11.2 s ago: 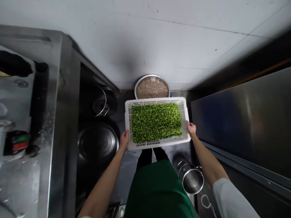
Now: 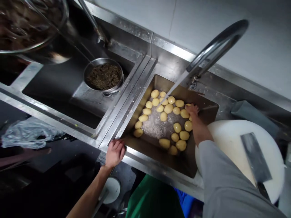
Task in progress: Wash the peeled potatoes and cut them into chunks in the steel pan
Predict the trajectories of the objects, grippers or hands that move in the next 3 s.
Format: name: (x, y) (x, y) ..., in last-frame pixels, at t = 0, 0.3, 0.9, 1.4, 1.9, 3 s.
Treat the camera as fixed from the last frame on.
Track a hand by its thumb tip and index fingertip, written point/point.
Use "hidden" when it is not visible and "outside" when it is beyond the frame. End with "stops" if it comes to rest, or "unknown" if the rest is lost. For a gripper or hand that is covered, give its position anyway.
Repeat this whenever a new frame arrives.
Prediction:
peeled potato: hidden (174, 101) (163, 96) hidden hidden hidden
right hand: (184, 103)/(187, 103) (169, 101)/(173, 102) (149, 103)/(148, 99) (182, 119)/(187, 117) (145, 129)/(150, 122) (142, 135)/(143, 134)

